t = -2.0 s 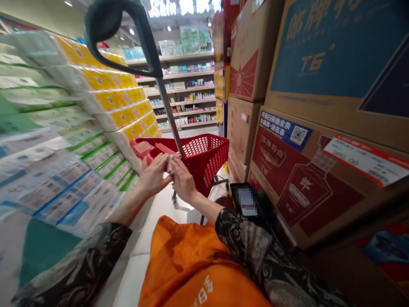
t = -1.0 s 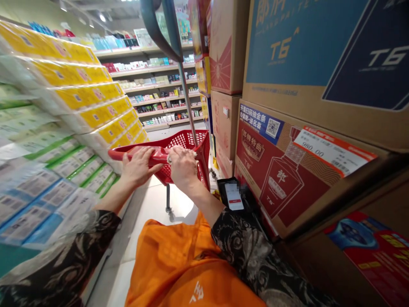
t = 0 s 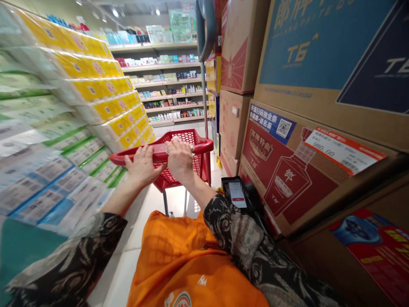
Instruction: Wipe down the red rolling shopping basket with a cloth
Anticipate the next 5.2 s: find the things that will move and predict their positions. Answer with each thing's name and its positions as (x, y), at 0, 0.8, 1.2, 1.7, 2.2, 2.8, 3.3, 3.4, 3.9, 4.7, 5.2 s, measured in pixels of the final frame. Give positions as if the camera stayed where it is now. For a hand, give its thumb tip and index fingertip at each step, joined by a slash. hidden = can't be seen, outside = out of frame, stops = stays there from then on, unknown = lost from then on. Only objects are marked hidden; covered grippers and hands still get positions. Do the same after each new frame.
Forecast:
small white cloth: (170, 146) (192, 137) (178, 141) (168, 143) (165, 141) (170, 140) (164, 143) (178, 138) (172, 140) (164, 141) (190, 137)
left hand: (163, 162)/(152, 146) (157, 172)/(152, 151) (156, 168)/(145, 147) (148, 170)/(134, 152) (153, 167)/(144, 151) (151, 168)/(143, 151) (152, 166)/(142, 150) (152, 167)/(141, 151) (153, 167)/(142, 149) (154, 159)/(137, 141) (152, 163)/(147, 151)
right hand: (169, 149)/(166, 143) (191, 138)/(187, 134) (180, 145)/(175, 138) (172, 146)/(167, 140) (167, 144)/(163, 141) (174, 142)/(168, 139) (169, 145)/(161, 141) (180, 139)/(174, 137) (174, 141)/(169, 139) (170, 142)/(163, 141) (192, 136)/(186, 131)

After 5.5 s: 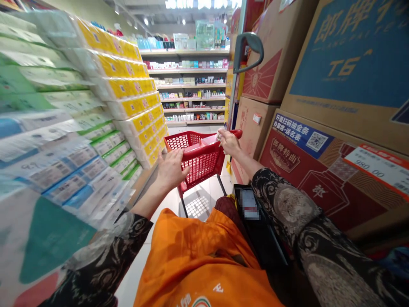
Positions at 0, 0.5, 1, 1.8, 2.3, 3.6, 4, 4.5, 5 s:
red rolling shopping basket: (197, 159) (191, 155) (189, 157) (188, 163) stops
small white cloth: (219, 136) (209, 144) (218, 145) (215, 147) (215, 149) (197, 163) (169, 169) (177, 166) (189, 162)
left hand: (187, 164)/(182, 148) (196, 172)/(194, 152) (204, 168)/(199, 150) (195, 174)/(191, 158) (186, 178)/(183, 163) (196, 160)/(194, 157) (167, 168)/(167, 163) (172, 168)/(175, 162) (191, 162)/(188, 159)
right hand: (221, 135)/(214, 131) (211, 144)/(203, 139) (221, 147)/(214, 141) (216, 149)/(212, 146) (214, 151)/(211, 146) (199, 166)/(198, 149) (219, 149)/(217, 147) (213, 156)/(209, 153) (213, 157)/(209, 154)

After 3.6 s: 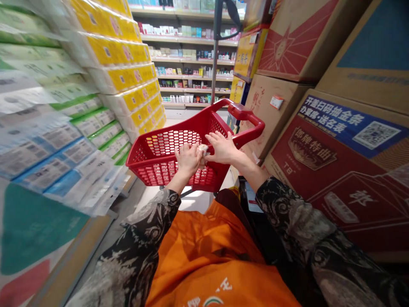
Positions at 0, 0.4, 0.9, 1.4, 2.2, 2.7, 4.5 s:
small white cloth: (202, 153) (169, 159) (178, 155) (192, 152) (165, 157) (205, 148) (162, 157)
left hand: (201, 150)/(198, 145) (167, 158)/(166, 151) (173, 157)/(176, 150) (195, 152)/(192, 147) (165, 157)/(164, 152) (203, 151)/(204, 143) (160, 158)/(162, 153)
right hand: (205, 157)/(204, 137) (230, 138)/(226, 136) (222, 146)/(217, 142) (222, 148)/(218, 143) (232, 143)/(226, 139) (226, 145)/(220, 140) (225, 141)/(219, 137)

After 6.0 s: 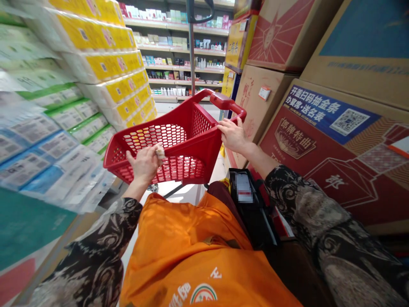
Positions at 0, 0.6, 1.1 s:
small white cloth: (160, 153) (204, 135) (154, 151)
left hand: (156, 155)/(158, 148) (200, 137)/(202, 127) (150, 153)/(152, 144)
right hand: (222, 134)/(215, 128) (212, 133)/(206, 124) (221, 139)/(215, 128)

